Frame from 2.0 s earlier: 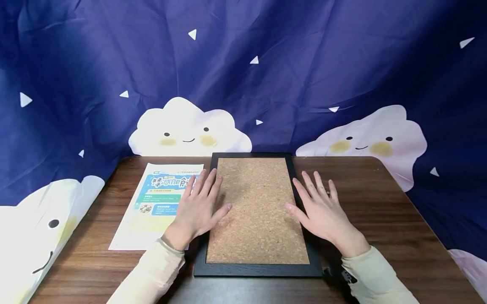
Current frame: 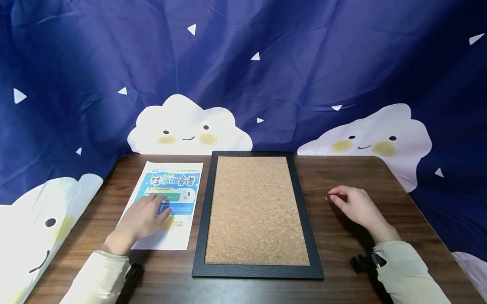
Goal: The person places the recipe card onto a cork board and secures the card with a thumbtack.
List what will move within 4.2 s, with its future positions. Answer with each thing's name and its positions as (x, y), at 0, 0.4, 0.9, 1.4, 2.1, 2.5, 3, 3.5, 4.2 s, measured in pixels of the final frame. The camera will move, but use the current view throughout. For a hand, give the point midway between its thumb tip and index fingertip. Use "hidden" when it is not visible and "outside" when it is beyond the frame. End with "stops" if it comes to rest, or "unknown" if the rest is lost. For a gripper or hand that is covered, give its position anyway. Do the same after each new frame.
left hand: (175, 204) (156, 203) (141, 199) (144, 202) (146, 197) (143, 197) (138, 197) (135, 200) (132, 197)

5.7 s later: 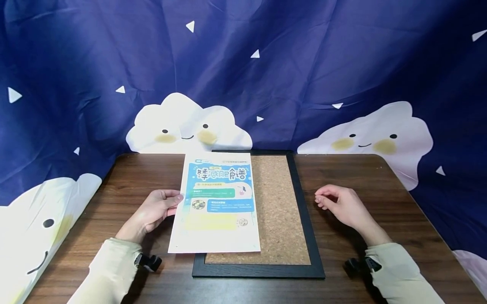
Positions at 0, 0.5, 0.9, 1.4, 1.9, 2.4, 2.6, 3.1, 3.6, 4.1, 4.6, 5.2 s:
colorful printed recipe card: (217, 200) (232, 201) (243, 203) (251, 203) stops
red thumbtack: hidden hidden hidden hidden hidden hidden hidden (284, 186) (279, 182) (273, 181) (265, 178) (254, 174)
left hand: (190, 196) (205, 197) (217, 197) (225, 194) (226, 195) (228, 195) (225, 196) (224, 191) (232, 197) stops
right hand: (321, 197) (315, 196) (309, 195) (305, 194) (299, 192) (296, 192) (295, 192) (289, 187) (285, 185) (278, 184) (272, 181) (259, 176)

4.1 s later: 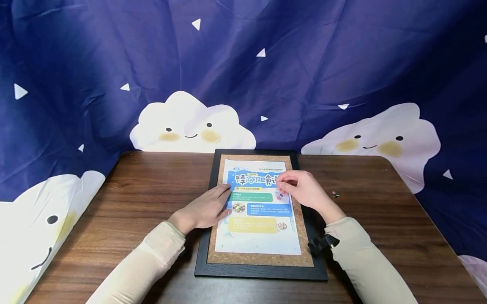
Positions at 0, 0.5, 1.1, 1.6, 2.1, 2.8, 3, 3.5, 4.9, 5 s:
red thumbtack: (277, 182) (269, 178) (257, 174) (249, 171) (239, 168) (230, 165) (228, 163) (227, 163) hidden hidden
right hand: (282, 184) (275, 182) (263, 176) (255, 171) (245, 168) (236, 165) stops

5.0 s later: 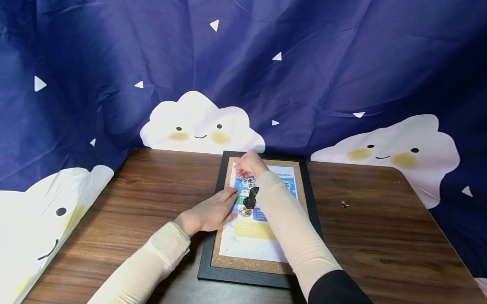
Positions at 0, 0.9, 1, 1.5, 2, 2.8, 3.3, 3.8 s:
right hand: (241, 167) (242, 168) (243, 168) (248, 174) (260, 178) (276, 183) (286, 188) (296, 193)

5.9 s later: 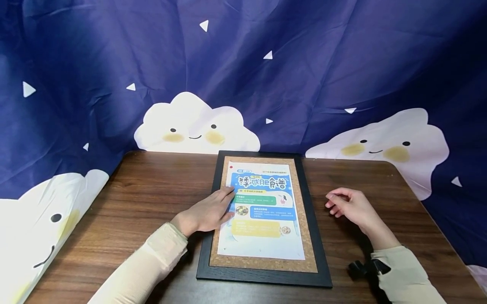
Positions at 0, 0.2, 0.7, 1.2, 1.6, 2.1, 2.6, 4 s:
green thumbtack: hidden hidden (339, 199) (337, 199) (338, 199) (338, 199) (338, 200) (324, 187)
right hand: (332, 196) (337, 196) (346, 197) (343, 198) (344, 199) (344, 200) (344, 198) (330, 186)

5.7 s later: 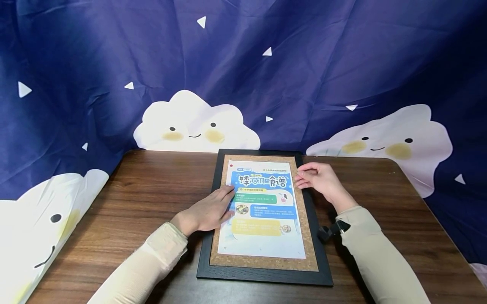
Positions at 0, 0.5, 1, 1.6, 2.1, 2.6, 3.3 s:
green thumbtack: (298, 171) (291, 168) (287, 165) stops
right hand: (303, 172) (297, 169) (292, 166) stops

